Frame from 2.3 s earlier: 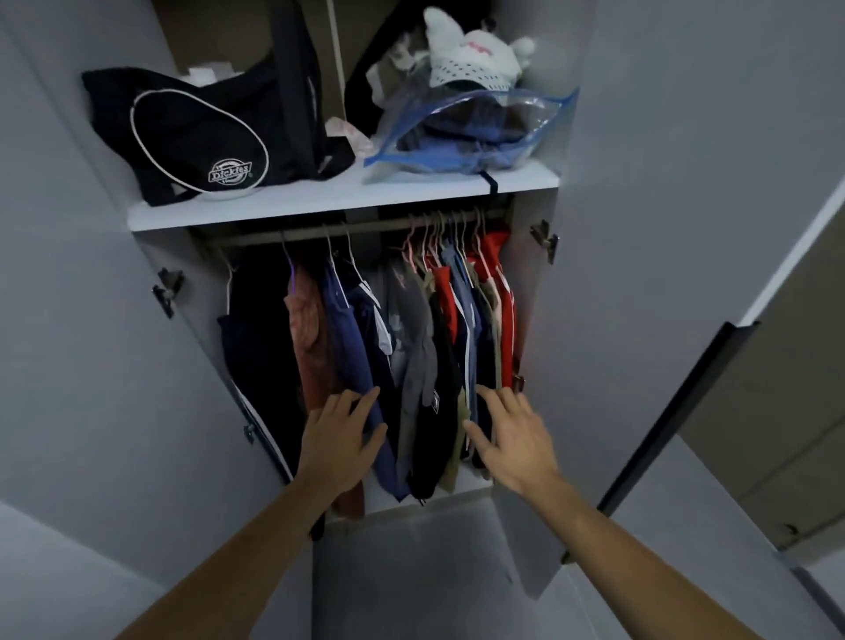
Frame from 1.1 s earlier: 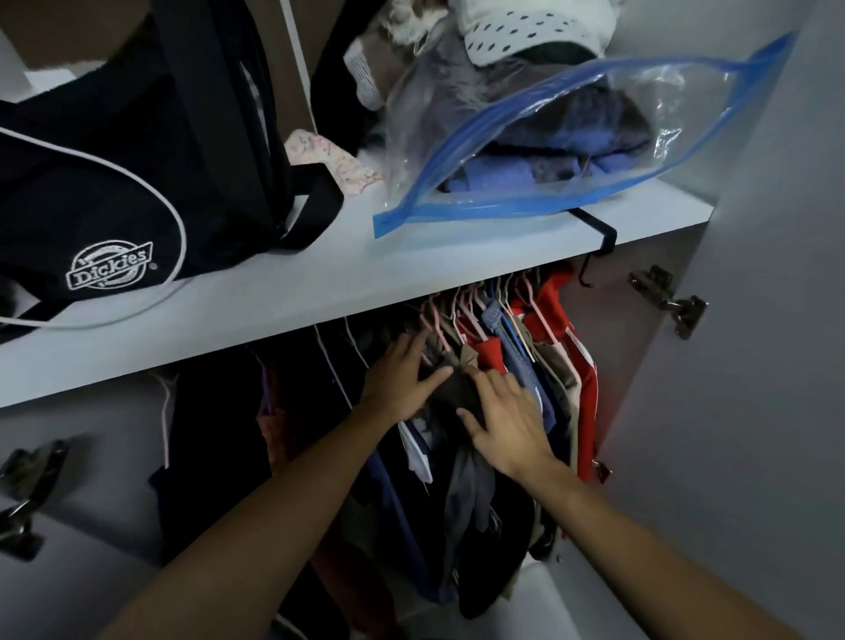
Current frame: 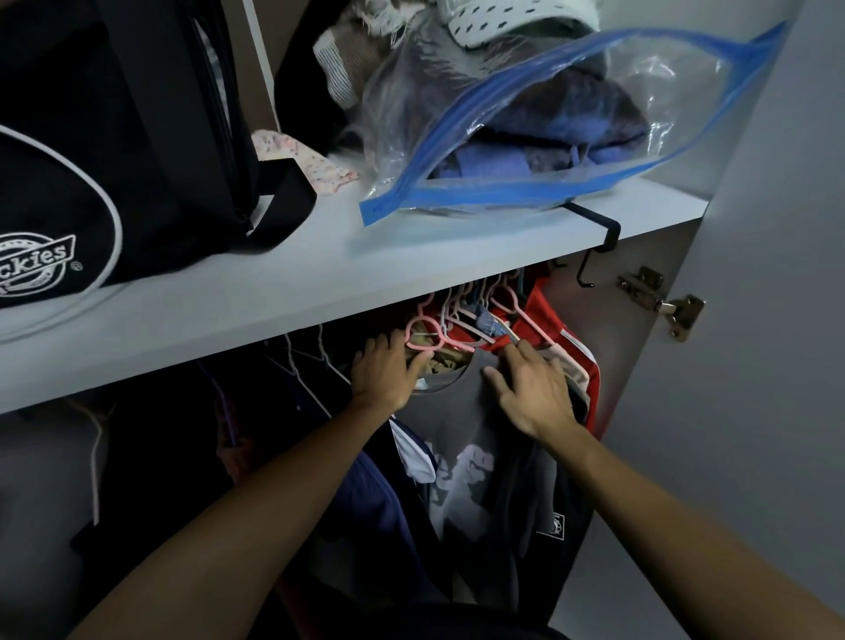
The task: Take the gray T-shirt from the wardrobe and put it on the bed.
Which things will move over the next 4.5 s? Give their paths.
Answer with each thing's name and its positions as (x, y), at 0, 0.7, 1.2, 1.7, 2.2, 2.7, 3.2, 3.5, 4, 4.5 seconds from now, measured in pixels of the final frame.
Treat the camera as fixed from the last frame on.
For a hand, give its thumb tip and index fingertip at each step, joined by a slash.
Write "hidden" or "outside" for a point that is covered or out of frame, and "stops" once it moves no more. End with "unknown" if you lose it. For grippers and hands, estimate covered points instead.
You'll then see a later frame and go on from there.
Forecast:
gray printed T-shirt on pink hanger: (462, 455) (485, 454) (547, 543) outside hidden hidden hidden hidden hidden hidden
left hand: (428, 350)/(396, 348) (452, 349)/(426, 344) (526, 388)/(502, 406) (759, 621)/(714, 615) unknown
right hand: (494, 368)/(504, 362) (568, 373)/(587, 385) (718, 460)/(745, 489) outside unknown

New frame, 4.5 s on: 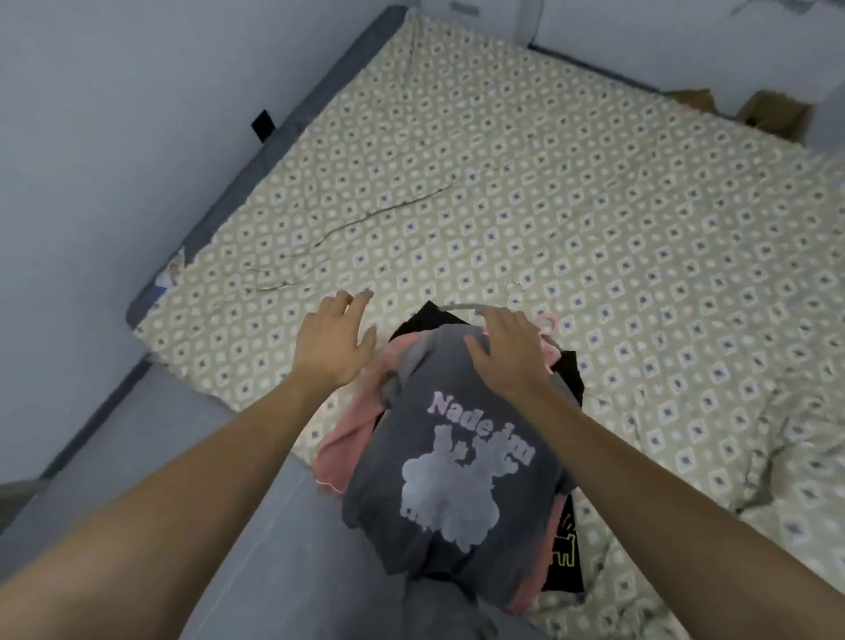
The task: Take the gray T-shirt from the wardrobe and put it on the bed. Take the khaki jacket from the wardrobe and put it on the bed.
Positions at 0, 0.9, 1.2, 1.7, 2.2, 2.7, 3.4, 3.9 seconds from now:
left hand: (371, 331)/(365, 298) outside unknown
right hand: (472, 337)/(481, 317) outside unknown

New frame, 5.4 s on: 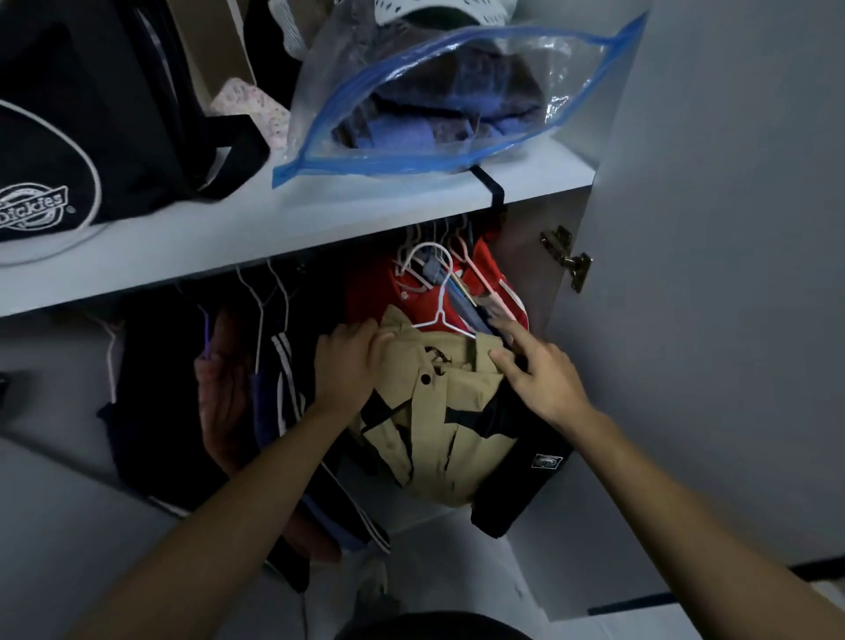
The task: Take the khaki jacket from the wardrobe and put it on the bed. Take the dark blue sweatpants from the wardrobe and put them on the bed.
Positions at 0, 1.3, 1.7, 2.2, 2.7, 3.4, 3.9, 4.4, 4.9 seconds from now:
khaki jacket with black sleeves: (442, 416) outside outside hidden hidden outside outside hidden hidden
left hand: (383, 332)/(371, 350) outside unknown

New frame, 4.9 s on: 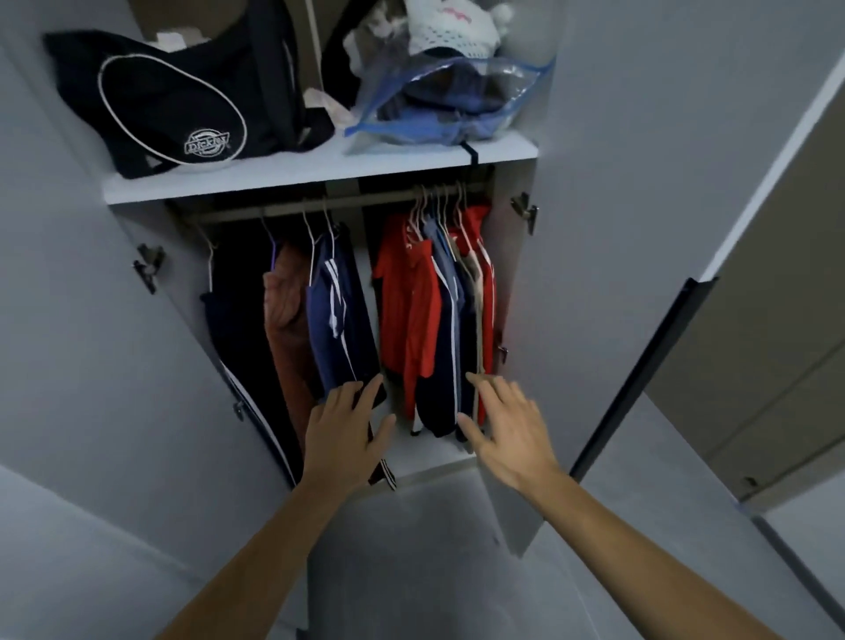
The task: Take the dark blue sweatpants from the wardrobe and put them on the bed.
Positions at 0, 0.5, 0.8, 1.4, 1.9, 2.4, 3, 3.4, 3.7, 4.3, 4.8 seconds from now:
dark blue sweatpants with white stripes: (354, 337) (354, 337) (354, 337) (354, 337) (348, 340) (331, 332) (311, 327) (315, 351) (297, 379) (265, 536) outside
left hand: (390, 414)/(374, 380) (358, 357)/(341, 336) (347, 319)/(327, 299) (335, 279)/(316, 267) (342, 280)/(322, 270) (297, 290)/(295, 279) (265, 270)/(265, 261) (269, 288)/(260, 288) (236, 324)/(232, 331) (228, 535)/(217, 529) outside
right hand: (462, 410)/(471, 374) (412, 349)/(416, 322) (393, 303)/(394, 284) (353, 264)/(354, 247) (334, 254)/(334, 233) (336, 248)/(333, 246) (327, 234)/(325, 237) (317, 254)/(320, 261) (298, 278)/(297, 271) (242, 407)/(252, 403) outside

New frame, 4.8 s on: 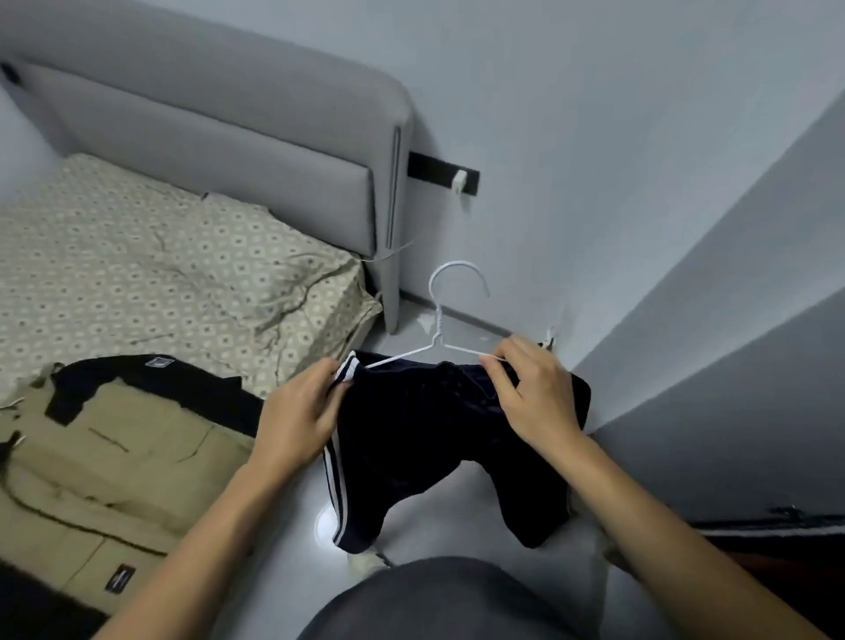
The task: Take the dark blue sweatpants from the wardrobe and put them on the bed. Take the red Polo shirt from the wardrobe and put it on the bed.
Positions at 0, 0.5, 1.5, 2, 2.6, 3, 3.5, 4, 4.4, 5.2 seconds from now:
dark blue sweatpants with white stripes: (442, 422) (243, 405) (15, 453) (43, 446) (63, 447) (102, 430) stops
left hand: (347, 384)/(340, 384) (61, 420)/(61, 441) outside outside outside outside outside (256, 290)/(266, 254) (531, 375)/(556, 336) outside
right hand: (489, 352)/(499, 370) (188, 327)/(214, 335) outside outside outside outside outside/(16, 276) (315, 310)/(347, 281) (589, 434)/(639, 422) outside

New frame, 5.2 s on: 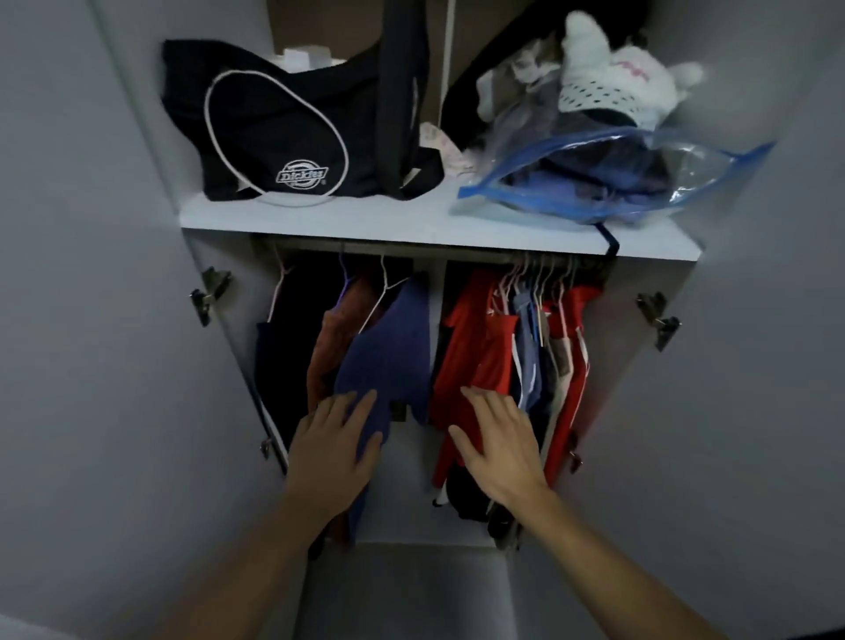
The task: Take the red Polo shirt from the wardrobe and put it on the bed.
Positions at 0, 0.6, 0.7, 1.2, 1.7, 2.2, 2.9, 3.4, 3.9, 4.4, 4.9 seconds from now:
red polo shirt: (475, 363) (475, 363) (475, 363) (491, 376) (501, 378) (501, 355) (478, 415) (521, 564) outside hidden hidden
left hand: (377, 431)/(369, 395) (467, 345)/(463, 319) (475, 337)/(472, 309) (503, 309)/(488, 277) (483, 298)/(473, 292) (466, 270)/(460, 272) (457, 344)/(450, 352) (546, 478)/(519, 469) outside unknown
right hand: (455, 422)/(465, 388) (497, 359)/(517, 345) (493, 359)/(515, 344) (536, 364)/(543, 344) (560, 326)/(566, 326) (578, 296)/(583, 303) (572, 388)/(574, 392) (643, 639)/outside outside unknown

